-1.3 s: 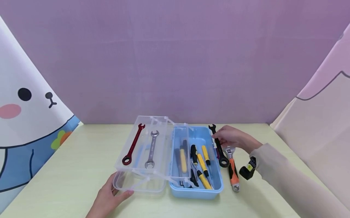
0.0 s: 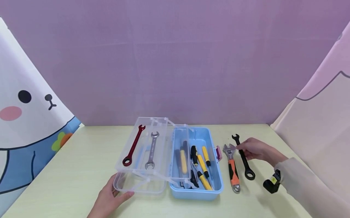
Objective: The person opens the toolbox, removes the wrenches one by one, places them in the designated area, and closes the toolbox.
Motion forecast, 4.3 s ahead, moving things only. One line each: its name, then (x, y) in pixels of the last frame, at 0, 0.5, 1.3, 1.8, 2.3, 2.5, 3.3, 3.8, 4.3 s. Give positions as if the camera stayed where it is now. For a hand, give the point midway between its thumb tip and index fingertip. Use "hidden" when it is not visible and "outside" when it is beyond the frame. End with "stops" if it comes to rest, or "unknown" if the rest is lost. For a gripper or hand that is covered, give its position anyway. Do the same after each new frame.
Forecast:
black combination wrench: (243, 156) (249, 162) (251, 164) (252, 165) (250, 167) stops
right hand: (235, 151) (243, 156) (246, 160) (246, 160) (246, 161) (246, 161) (250, 161) stops

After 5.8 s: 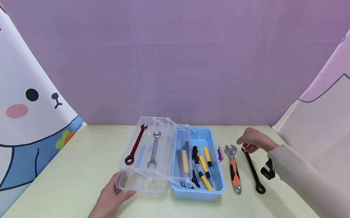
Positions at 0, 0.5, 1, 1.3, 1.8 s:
right hand: (240, 144) (224, 141) (207, 140) (202, 135) (189, 130)

